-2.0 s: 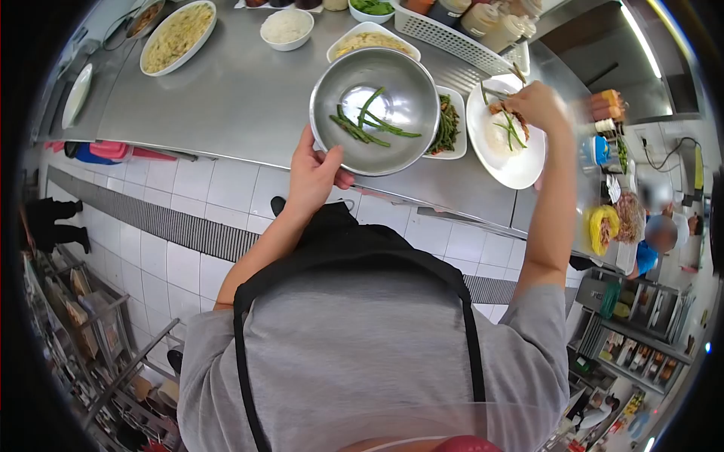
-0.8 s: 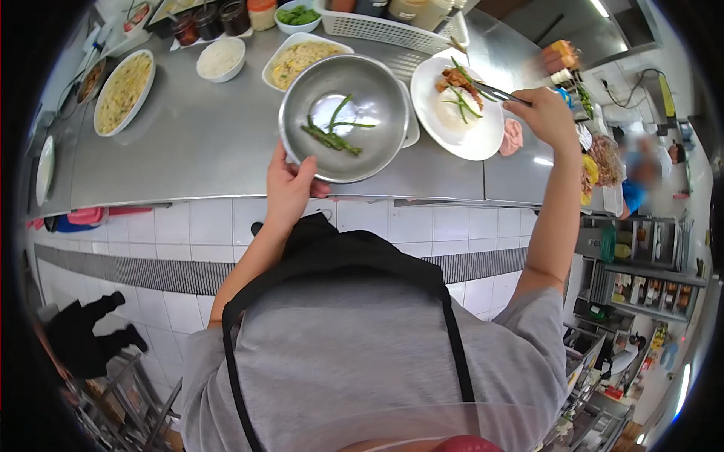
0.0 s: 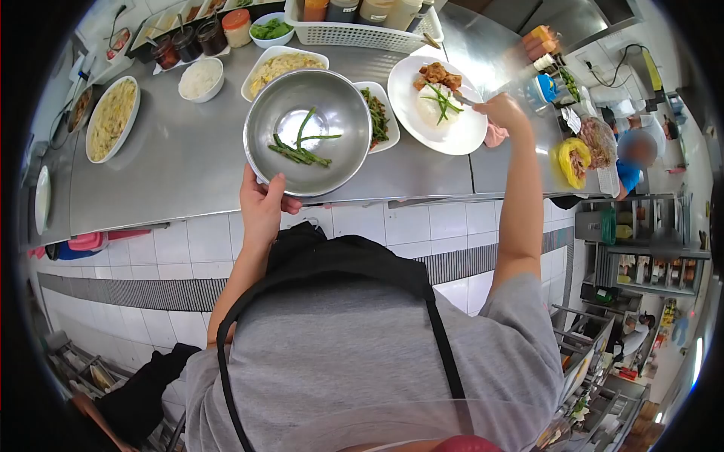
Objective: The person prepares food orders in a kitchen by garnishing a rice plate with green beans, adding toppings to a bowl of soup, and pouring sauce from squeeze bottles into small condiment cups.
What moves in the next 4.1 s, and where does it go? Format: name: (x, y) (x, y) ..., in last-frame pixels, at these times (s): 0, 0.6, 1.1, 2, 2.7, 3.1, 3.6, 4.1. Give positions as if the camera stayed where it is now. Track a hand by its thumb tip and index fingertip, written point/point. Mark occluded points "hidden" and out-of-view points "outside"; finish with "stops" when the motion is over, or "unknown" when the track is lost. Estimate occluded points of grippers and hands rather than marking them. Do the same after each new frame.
stainless steel mixing bowl: (308, 132) (304, 138) (306, 141) (310, 135) (166, 161) (116, 388) outside (208, 444)
metal tongs: (466, 102) (467, 83) (322, 120) (470, 100) (400, 86) (148, 228) (163, 444) (172, 439)
green bean: (304, 125) (304, 125) (291, 136) (446, 97) hidden hidden hidden hidden
left hand: (280, 170)/(271, 151) (277, 179)/(266, 160) (278, 186)/(256, 153) (280, 169)/(274, 154) (174, 213)/(166, 205) (148, 399)/(144, 400) outside (214, 441)/(221, 445)
right hand: (476, 104)/(487, 110) (470, 88)/(487, 90) (351, 115)/(337, 101) (481, 108)/(483, 100) (394, 119)/(406, 84) (169, 253)/(144, 218) (168, 442)/(156, 443) (178, 438)/(166, 437)

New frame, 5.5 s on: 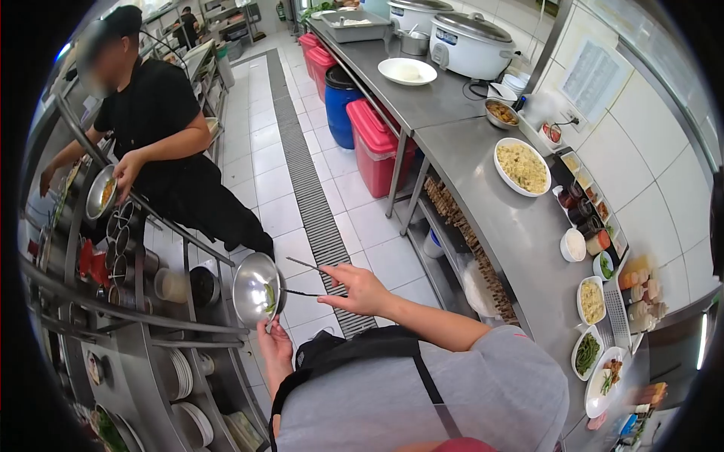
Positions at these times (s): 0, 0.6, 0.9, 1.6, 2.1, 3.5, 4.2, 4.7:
stainless steel mixing bowl: (257, 290) (279, 279) (325, 281) (432, 136) (449, 101) (461, 96) (461, 96) hidden
metal tongs: (311, 280) (320, 283) (341, 278) (470, 161) (468, 135) hidden hidden hidden
pink cloth: (596, 423) (596, 423) (596, 423) (596, 423) (596, 423) (596, 423) (596, 423) (610, 408)
left hand: (263, 314)/(269, 312) (280, 306)/(284, 304) (309, 307)/(303, 296) (419, 143)/(417, 140) (440, 106)/(435, 108) (533, 250)/(542, 253) (563, 424)/(572, 427) (588, 384)/(584, 380)
right hand: (324, 299)/(322, 267) (332, 301)/(333, 270) (346, 288)/(353, 255) (469, 175)/(482, 159) (467, 144)/(477, 136) (366, 397)/(359, 396) (579, 449)/(582, 451) (614, 405)/(617, 402)

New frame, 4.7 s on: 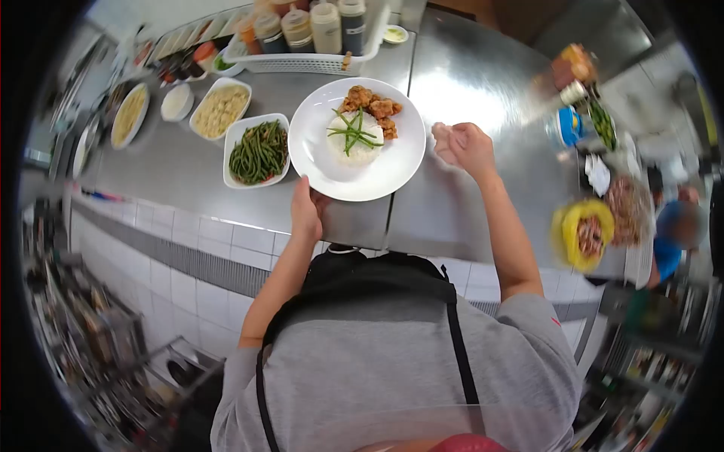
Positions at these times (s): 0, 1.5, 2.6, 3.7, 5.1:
white plate of rice and chicken: (356, 139) (396, 169) (498, 144) (475, 145) (449, 162)
pink cloth: (447, 145) (487, 171) (435, 234) (406, 128) (366, 168)
left hand: (303, 173)/(312, 168) (321, 175)/(313, 167) (424, 202)/(436, 201) (407, 138)/(407, 127) (405, 183)/(406, 175)
right hand: (449, 135)/(454, 126) (462, 141)/(446, 140) (447, 210)/(442, 203) (480, 184)/(470, 174) (466, 205)/(455, 195)

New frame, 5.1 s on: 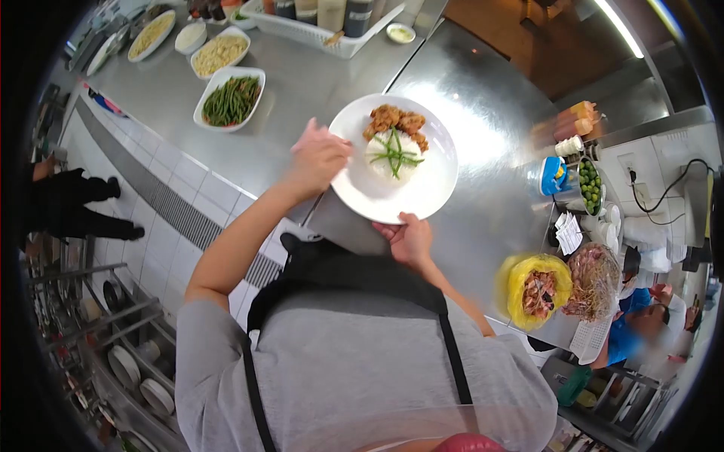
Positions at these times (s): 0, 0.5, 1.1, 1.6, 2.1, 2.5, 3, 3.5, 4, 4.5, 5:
white plate of rice and chicken: (393, 158) (487, 124) (534, 111) stops
square white bowl of green beans: (231, 99) (231, 99) (231, 99) (232, 107) (388, 94) (434, 83) (440, 81) stops
square white bowl of fried rice: (219, 53) (219, 53) (219, 53) (218, 54) (236, 89) (336, 129) (450, 150) (458, 148) stops
paper order ticket: hidden hidden hidden hidden hidden hidden hidden hidden hidden (582, 88) (524, 277)
left hand: (341, 165)/(346, 158) (313, 143)/(316, 137) (201, 116)/(202, 111) (203, 67)/(208, 61) (211, 97)/(221, 89) (299, 124)/(314, 116) (423, 137)/(425, 129) (374, 121)/(376, 119) stops
right hand: (403, 210)/(396, 199) (484, 162)/(481, 152) (351, 80)/(349, 78) (262, 95)/(259, 90) (416, 109)/(415, 102) (452, 102)/(453, 99) (520, 39)/(515, 38) unknown

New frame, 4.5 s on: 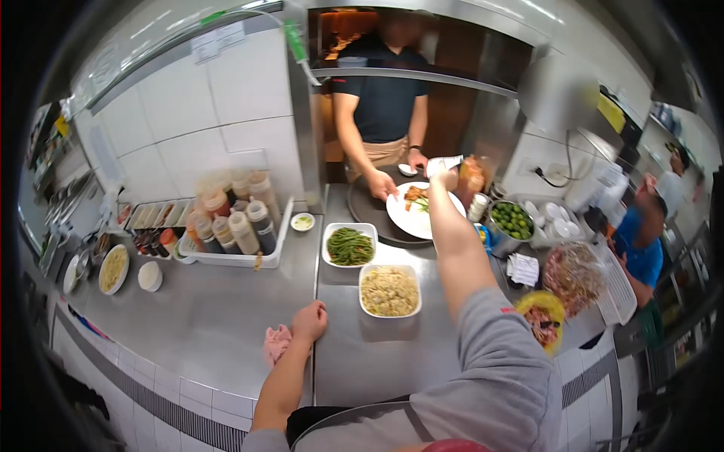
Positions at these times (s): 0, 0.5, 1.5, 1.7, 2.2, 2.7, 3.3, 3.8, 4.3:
paper order ticket: (445, 166) (502, 336) (518, 267) (518, 267) (518, 267) (518, 267) hidden hidden hidden
paper order ticket: hidden hidden hidden (647, 122) (606, 90) (500, 259) outside hidden hidden
left hand: (322, 308)/(322, 306) (322, 306)/(321, 304) (377, 349)/(372, 348) (376, 349)/(372, 348) (453, 298)/(449, 292) (442, 321)/(478, 250) unknown
right hand: (441, 154)/(446, 155) (508, 332)/(509, 322) (616, 205)/(613, 200) (645, 127)/(644, 122) (619, 89)/(616, 76) (530, 227)/(514, 207) outside unknown

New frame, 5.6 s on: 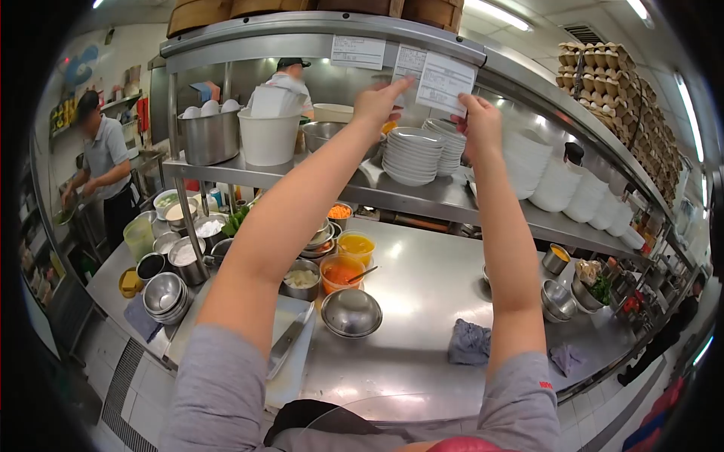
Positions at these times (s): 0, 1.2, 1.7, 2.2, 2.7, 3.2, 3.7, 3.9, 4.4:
paper order ticket: (408, 68) (231, 220) hidden hidden hidden hidden hidden hidden hidden
paper order ticket: (446, 84) (391, 93) hidden hidden hidden hidden hidden hidden hidden
left hand: (405, 80)/(402, 86) (206, 220)/(222, 207) unknown
right hand: (462, 91)/(455, 92) (275, 151)/(267, 141) unknown

